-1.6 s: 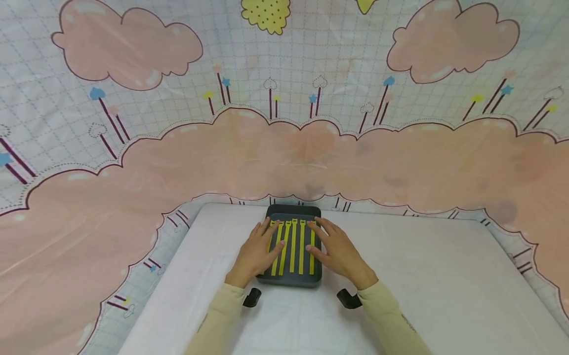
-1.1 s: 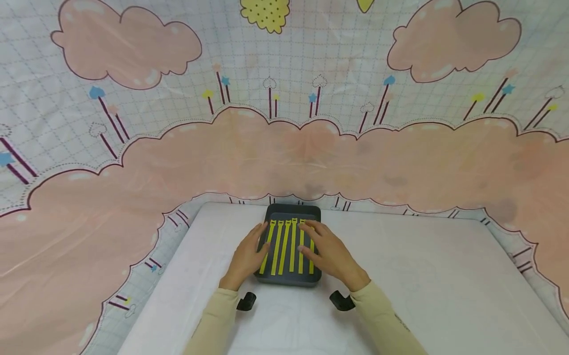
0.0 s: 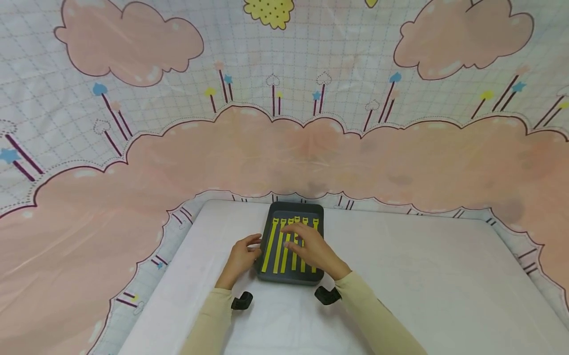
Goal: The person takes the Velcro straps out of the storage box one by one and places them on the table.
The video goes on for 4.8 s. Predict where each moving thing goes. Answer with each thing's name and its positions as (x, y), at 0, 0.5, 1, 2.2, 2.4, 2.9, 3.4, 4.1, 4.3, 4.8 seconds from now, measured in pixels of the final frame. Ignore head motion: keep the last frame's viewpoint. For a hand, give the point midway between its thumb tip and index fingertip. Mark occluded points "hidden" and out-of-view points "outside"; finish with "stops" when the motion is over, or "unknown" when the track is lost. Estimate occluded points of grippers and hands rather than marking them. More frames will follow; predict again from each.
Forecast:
right hand: (277, 238) (268, 230) (264, 230) (261, 244) stops

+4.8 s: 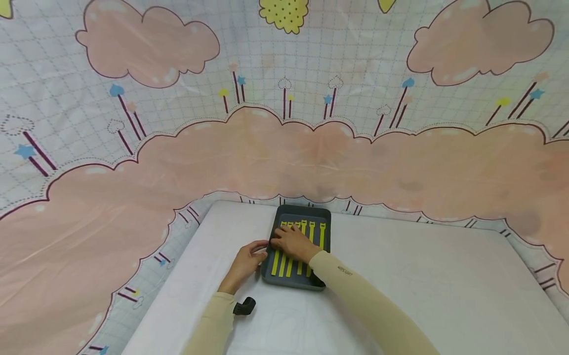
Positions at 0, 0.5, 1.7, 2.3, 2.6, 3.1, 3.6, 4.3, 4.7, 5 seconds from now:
yellow Velcro strap: (278, 249) (277, 248) (281, 228) (289, 227) (292, 225) (300, 223) (314, 225) (337, 229) (345, 233) (345, 240)
right hand: (268, 245) (270, 241) (274, 229) (277, 226) (281, 226) (292, 221) (308, 224) (332, 224) (340, 229) (340, 235)

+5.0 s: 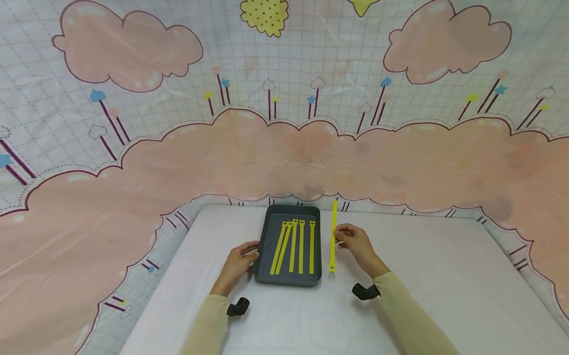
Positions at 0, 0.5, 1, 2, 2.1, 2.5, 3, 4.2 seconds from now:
yellow Velcro strap: (333, 236) (332, 243) (330, 244) (331, 249) stops
right hand: (329, 232) (328, 239) (327, 242) (328, 240) (328, 240) (328, 238) (328, 232) (303, 230)

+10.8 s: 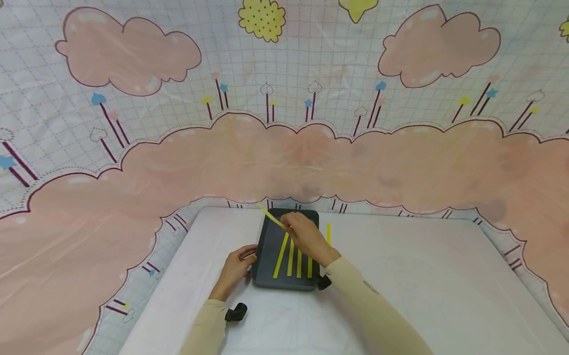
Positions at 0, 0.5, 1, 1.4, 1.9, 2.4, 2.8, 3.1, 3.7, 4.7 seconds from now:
yellow Velcro strap: (285, 228) (291, 220) (296, 228) (302, 234) (313, 242) (326, 247) (335, 248) stops
right hand: (277, 226) (284, 220) (290, 228) (296, 233) (307, 240) (321, 246) (330, 248) (335, 248) stops

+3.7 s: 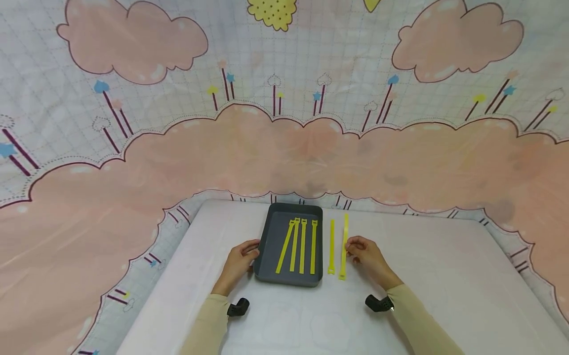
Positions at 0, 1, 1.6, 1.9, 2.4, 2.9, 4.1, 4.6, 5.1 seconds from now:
right hand: (340, 245) (340, 245) (340, 244) (341, 243) (341, 242) (340, 236) (321, 239) (310, 243) (294, 256)

